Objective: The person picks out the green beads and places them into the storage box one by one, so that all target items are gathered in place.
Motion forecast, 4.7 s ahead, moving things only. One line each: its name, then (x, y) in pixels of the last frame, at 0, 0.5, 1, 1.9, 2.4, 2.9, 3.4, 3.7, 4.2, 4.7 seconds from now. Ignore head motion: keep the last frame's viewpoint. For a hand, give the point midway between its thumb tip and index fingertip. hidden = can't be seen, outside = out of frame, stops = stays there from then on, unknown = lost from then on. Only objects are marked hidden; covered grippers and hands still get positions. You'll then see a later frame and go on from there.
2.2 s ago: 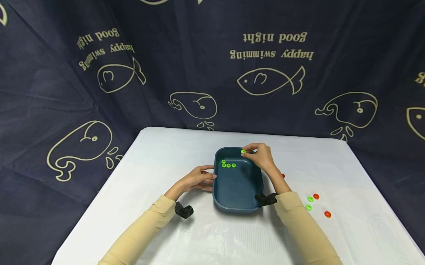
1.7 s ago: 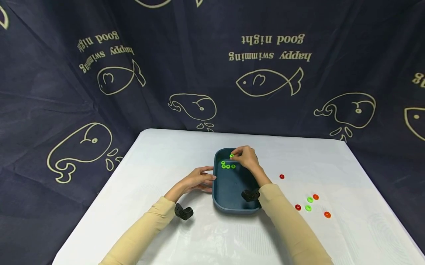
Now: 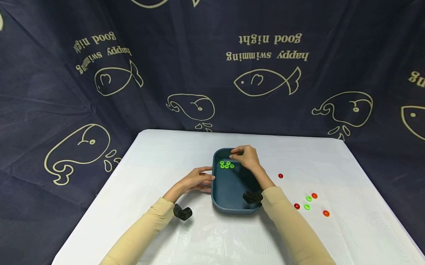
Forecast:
right hand: (231, 155) (236, 153) (248, 155) (272, 165) (287, 170) (305, 179) (311, 192) (310, 195) (309, 200) (310, 195)

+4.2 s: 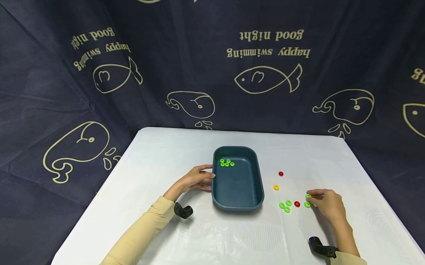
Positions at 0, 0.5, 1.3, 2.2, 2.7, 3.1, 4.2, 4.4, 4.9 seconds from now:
green ring bead: (309, 196) (309, 192) (305, 180) (282, 161) (255, 154) (240, 153) (233, 159) stops
right hand: (310, 198) (310, 194) (306, 181) (283, 162) (256, 154) (241, 154) (233, 159) stops

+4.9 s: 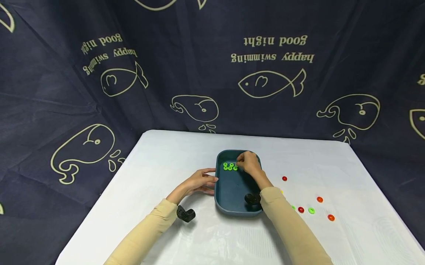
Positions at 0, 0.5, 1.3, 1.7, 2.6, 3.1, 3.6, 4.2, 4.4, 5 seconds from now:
right hand: (237, 162) (238, 157) (246, 155) (251, 156) (265, 161) (276, 167) (288, 173) (308, 184) (314, 189) (314, 206)

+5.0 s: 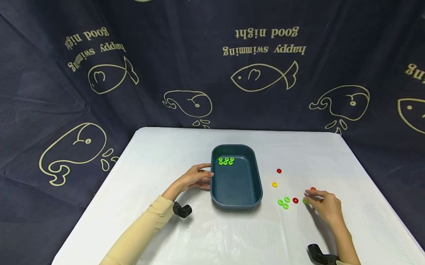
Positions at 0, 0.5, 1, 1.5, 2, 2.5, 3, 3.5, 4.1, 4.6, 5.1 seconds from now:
green ring bead: (305, 200) (305, 199) (306, 190) (298, 178) (283, 164) (265, 156) (245, 153) (233, 155) (232, 158) (244, 171) (244, 171)
right hand: (308, 197) (307, 203) (307, 191) (300, 178) (285, 165) (266, 156) (247, 153) (235, 155) stops

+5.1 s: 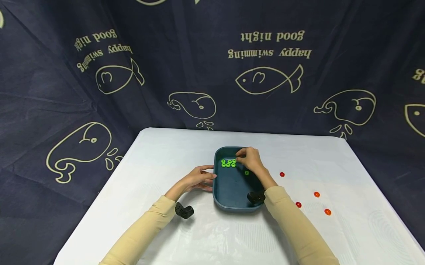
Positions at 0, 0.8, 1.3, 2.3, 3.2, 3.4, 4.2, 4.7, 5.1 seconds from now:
right hand: (237, 157) (251, 149) (259, 148) (279, 163) (294, 187) (294, 191) (290, 204) stops

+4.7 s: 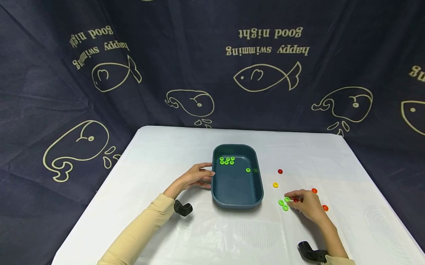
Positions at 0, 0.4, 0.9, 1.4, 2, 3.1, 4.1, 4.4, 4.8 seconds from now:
green ring bead: (287, 199) (287, 196) (287, 183) (279, 169) (259, 154) (244, 152) (243, 159) stops
right hand: (288, 201) (288, 199) (288, 185) (280, 170) (260, 155) (245, 154) (245, 153) (246, 150) (249, 149)

